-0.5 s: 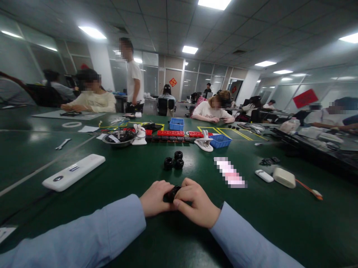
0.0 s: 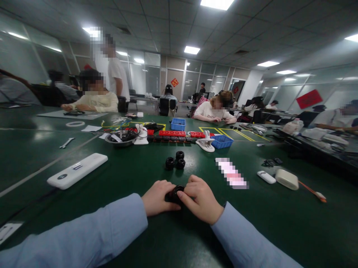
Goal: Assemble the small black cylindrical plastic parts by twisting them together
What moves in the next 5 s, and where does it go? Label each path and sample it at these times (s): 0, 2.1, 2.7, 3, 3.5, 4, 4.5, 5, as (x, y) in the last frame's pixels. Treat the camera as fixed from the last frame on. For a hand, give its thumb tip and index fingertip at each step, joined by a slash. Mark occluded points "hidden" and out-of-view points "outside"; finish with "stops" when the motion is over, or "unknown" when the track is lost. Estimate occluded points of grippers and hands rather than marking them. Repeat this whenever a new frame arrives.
right hand: (178, 191)/(187, 205) (176, 196)/(178, 189) (178, 196)/(175, 191) (181, 198)/(171, 194) (176, 203)/(171, 208) (179, 190)/(189, 203) (177, 194)/(177, 187) (177, 197)/(177, 189)

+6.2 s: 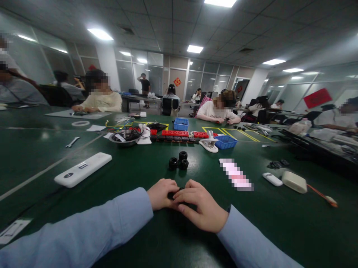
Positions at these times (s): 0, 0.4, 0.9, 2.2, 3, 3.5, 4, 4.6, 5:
right hand: (179, 206)/(173, 208) (183, 198)/(191, 211) (184, 186)/(185, 186) (182, 199)/(179, 192) (189, 209)/(181, 214) (186, 200)/(194, 209) (184, 188)/(189, 192) (181, 198)/(180, 189) (181, 198)/(179, 189)

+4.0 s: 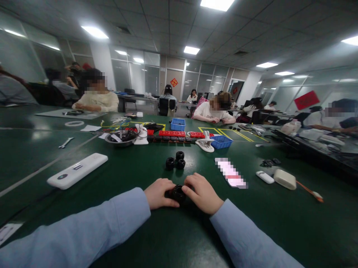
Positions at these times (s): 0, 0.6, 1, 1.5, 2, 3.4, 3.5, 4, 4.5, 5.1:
right hand: (181, 188)/(186, 191) (178, 196)/(177, 188) (178, 197)/(176, 188) (179, 196)/(177, 189) (177, 200)/(169, 191) (182, 182)/(185, 189) (181, 185)/(183, 185) (176, 195)/(177, 186) (177, 195)/(177, 189) (177, 196)/(174, 189)

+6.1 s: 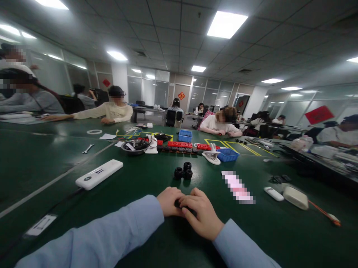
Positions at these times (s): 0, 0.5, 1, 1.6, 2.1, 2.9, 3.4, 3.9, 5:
right hand: (185, 210)/(182, 213) (191, 201)/(197, 214) (193, 193)/(197, 200) (186, 203)/(187, 196) (187, 204)/(188, 197) (188, 204)/(187, 198) (189, 205)/(185, 199) (186, 207)/(181, 209) (190, 197)/(198, 209)

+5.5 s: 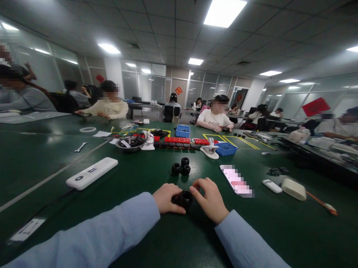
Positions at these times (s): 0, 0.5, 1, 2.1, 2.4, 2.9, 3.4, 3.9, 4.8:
right hand: (190, 187)/(193, 190) (184, 199)/(182, 193) (184, 199)/(183, 191) (184, 198)/(183, 189) (185, 196)/(184, 188) (186, 195)/(184, 187) (185, 197)/(185, 184) (183, 200)/(184, 190) (184, 199)/(182, 192)

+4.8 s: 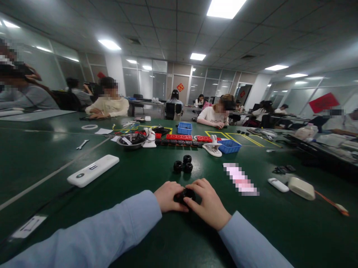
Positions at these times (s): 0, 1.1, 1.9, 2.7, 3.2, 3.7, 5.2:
right hand: (186, 198)/(184, 191) (184, 207)/(183, 215) (194, 185)/(194, 184) (185, 199)/(186, 191) (185, 199)/(186, 191) (186, 199)/(186, 191) (185, 210)/(176, 203)

